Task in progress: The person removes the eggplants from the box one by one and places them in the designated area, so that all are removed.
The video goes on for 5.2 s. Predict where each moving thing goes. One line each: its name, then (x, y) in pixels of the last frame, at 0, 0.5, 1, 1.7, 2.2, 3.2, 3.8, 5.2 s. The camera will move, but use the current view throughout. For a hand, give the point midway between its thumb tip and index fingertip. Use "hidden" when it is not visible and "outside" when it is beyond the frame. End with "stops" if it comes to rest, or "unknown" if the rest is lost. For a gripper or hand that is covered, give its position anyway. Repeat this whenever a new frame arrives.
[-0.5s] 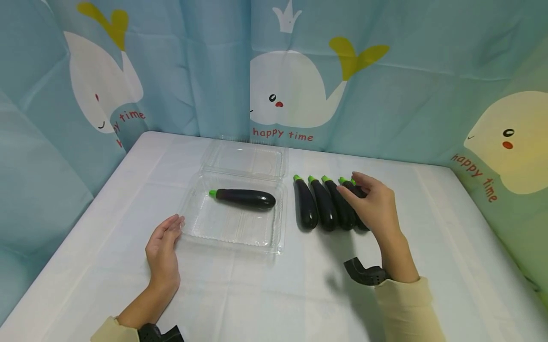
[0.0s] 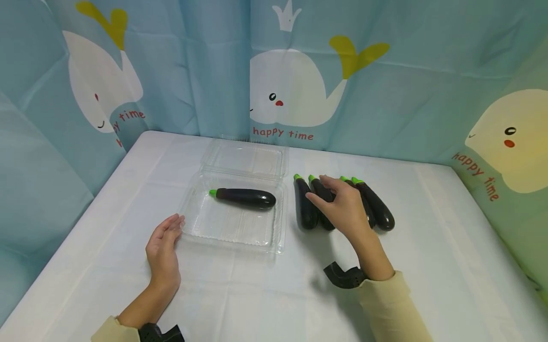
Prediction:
dark purple toy eggplant with green stem: (245, 198) (245, 198) (244, 197) (243, 199) (245, 189) (315, 173) (354, 173) (397, 192)
right hand: (325, 187) (294, 195) (271, 201) (268, 205) (272, 196) (337, 185) (375, 187) (415, 208)

